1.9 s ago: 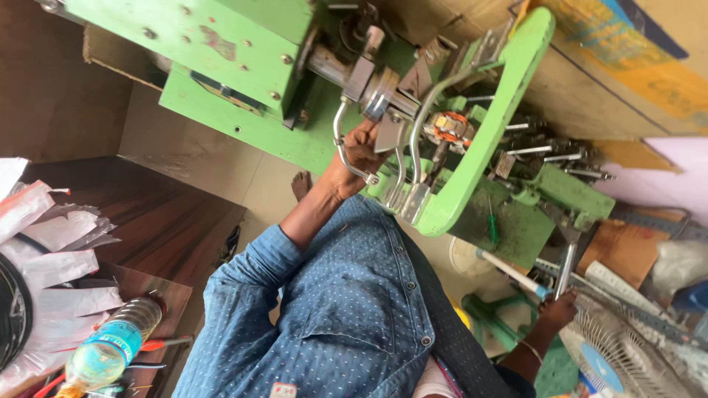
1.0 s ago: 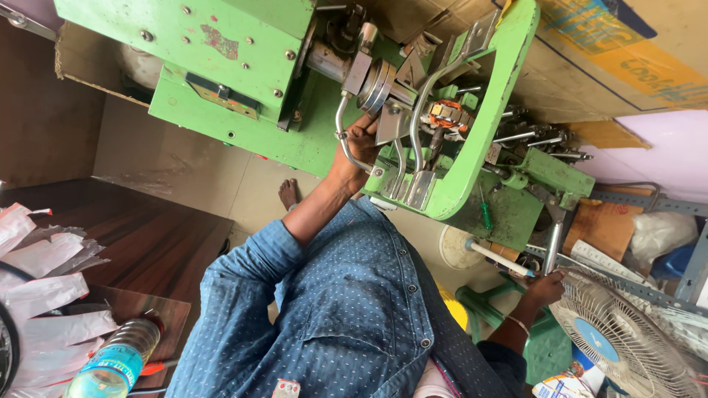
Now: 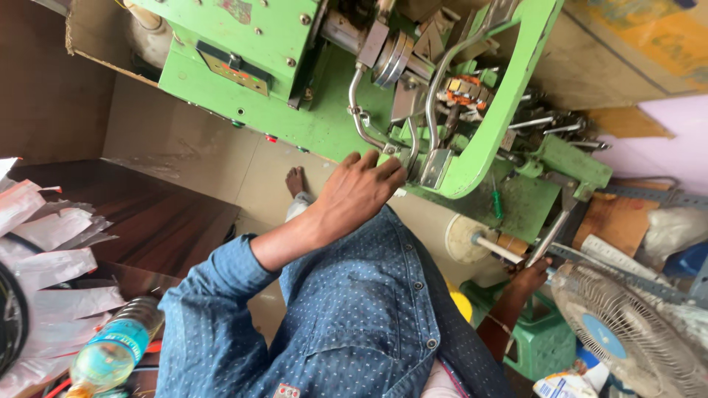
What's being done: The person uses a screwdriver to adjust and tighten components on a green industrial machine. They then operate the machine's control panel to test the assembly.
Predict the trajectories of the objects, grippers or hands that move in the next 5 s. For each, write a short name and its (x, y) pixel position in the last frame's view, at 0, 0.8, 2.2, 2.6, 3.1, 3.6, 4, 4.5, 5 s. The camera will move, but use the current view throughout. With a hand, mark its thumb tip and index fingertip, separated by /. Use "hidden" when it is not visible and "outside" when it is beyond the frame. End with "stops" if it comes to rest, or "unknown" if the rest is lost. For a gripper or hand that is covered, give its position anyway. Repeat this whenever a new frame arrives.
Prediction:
steel winding flyer with curved arm: (364, 64) (364, 64) (387, 68) (400, 65) (399, 48) (412, 61) (382, 47) stops
small orange motor stator: (466, 93) (466, 93) (485, 98) (492, 103) (488, 95) (487, 96) (485, 86) stops
chrome lever handle: (547, 241) (560, 232) stops
left hand: (385, 187)/(391, 180) (366, 204)/(379, 199) (368, 32)/(387, 12) (360, 61)/(366, 49) (391, 90)/(352, 42) outside (481, 11)/outside outside outside
right hand: (559, 252)/(530, 251) (572, 225)/(576, 221) (464, 106)/(478, 77) (462, 106)/(481, 74) (463, 104)/(481, 74) (464, 102)/(482, 73) (465, 94)/(484, 63) (461, 88)/(480, 56) (463, 85)/(482, 53)

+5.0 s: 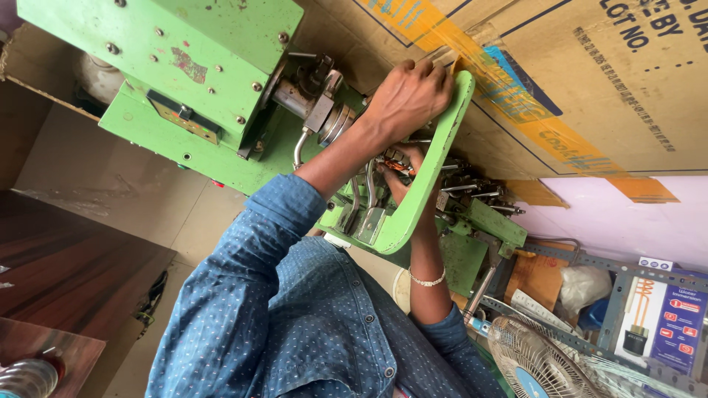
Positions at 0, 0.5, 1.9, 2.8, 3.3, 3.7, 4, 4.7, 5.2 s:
left hand: (433, 88)/(441, 66) (438, 82)/(444, 69) (316, 224)/(330, 211) (325, 235)/(336, 222) (316, 290)/(328, 276) (312, 274)/(333, 258) (309, 274)/(320, 259) (311, 283)/(325, 264) (312, 284)/(324, 267)
right hand: (380, 167)/(393, 145) (380, 164)/(393, 141) (375, 174)/(386, 152) (380, 174)/(391, 153) (379, 172)/(391, 152) (373, 176)/(389, 152) (392, 180)/(403, 157) (385, 189)/(383, 177) (376, 183)/(378, 179)

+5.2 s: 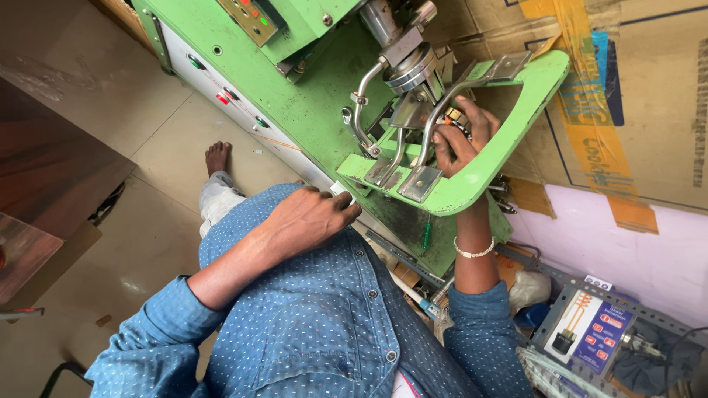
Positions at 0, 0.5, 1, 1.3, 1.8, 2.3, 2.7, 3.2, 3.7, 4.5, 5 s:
steel winding flyer with curved arm: (386, 61) (386, 61) (386, 61) (384, 62) (408, 45) (425, 46) (379, 59) stops
left hand: (334, 219)/(351, 205) (351, 247)/(372, 229) (308, 105)/(324, 108) (402, 15)/(417, 12) (350, 92)/(342, 61) (436, 47)/outside (420, 103)/(444, 70) (350, 175)/(351, 176) (345, 186)/(359, 186) (371, 199)/(374, 181) (364, 182)/(389, 170)
right hand: (434, 133)/(438, 129) (458, 130)/(455, 119) (446, 129)/(442, 122) (439, 131)/(441, 123) (460, 127)/(462, 112) (460, 124)/(460, 111) (459, 122)/(460, 109) (449, 125)/(452, 110) (437, 128)/(451, 112) (438, 125)/(455, 106) (439, 124)/(455, 106)

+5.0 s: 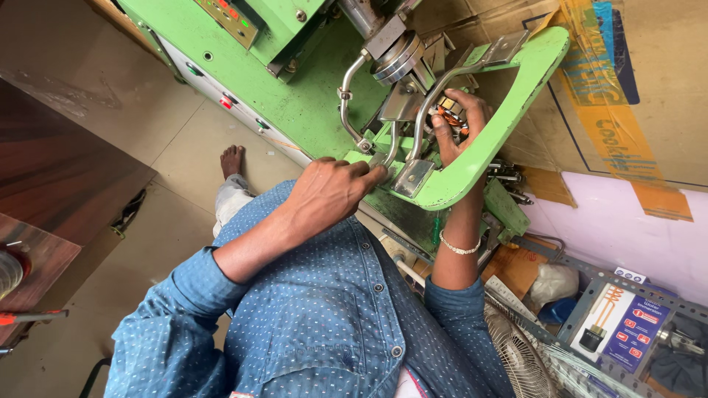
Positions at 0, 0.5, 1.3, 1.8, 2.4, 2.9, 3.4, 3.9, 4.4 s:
steel winding flyer with curved arm: (370, 52) (370, 52) (380, 41) (402, 26) (395, 49) stops
small orange motor stator: (451, 115) (453, 116) (459, 115) (458, 111) (457, 121) (467, 113) (445, 107) (455, 112) (486, 120)
left hand: (359, 180)/(384, 166) (348, 157)/(353, 137) (367, 12)/(383, 10) (366, 73)/(349, 33) (407, 101)/(412, 80) (370, 172)/(384, 169) (392, 186)/(402, 178) (389, 185)/(412, 181) (404, 187)/(414, 179)
right hand: (434, 114)/(450, 93) (437, 115)/(453, 94) (445, 113)/(463, 90) (444, 109)/(461, 87) (441, 114)/(463, 96) (473, 128)/(496, 109) (439, 141)/(460, 116) (454, 144)/(469, 115) (495, 146)/(507, 118)

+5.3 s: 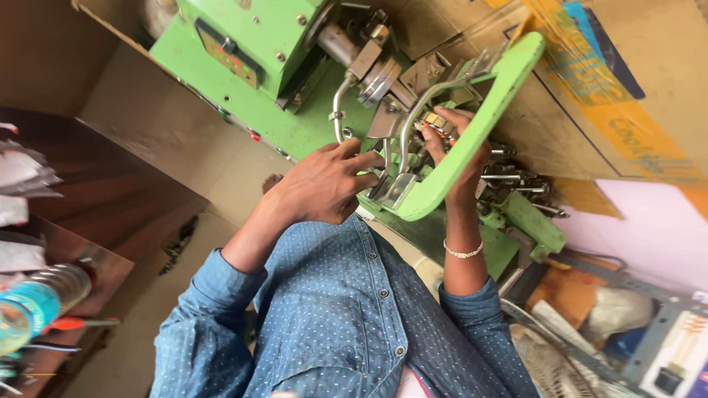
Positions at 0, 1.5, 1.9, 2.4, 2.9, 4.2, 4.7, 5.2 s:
steel winding flyer with curved arm: (353, 75) (382, 79) (339, 79) stops
left hand: (352, 198)/(370, 186) (403, 29)/outside (353, 175)/(354, 170) (364, 187)/(366, 185) (355, 193)/(373, 180) (265, 140)/(229, 102) (240, 114)/(191, 63) (238, 110)/(185, 64)
right hand: (424, 132)/(438, 113) (427, 132)/(441, 115) (426, 132)/(438, 115) (427, 128)/(439, 110) (427, 128)/(438, 112) (423, 116)/(436, 96) (422, 120)/(434, 100) (426, 116)/(438, 97)

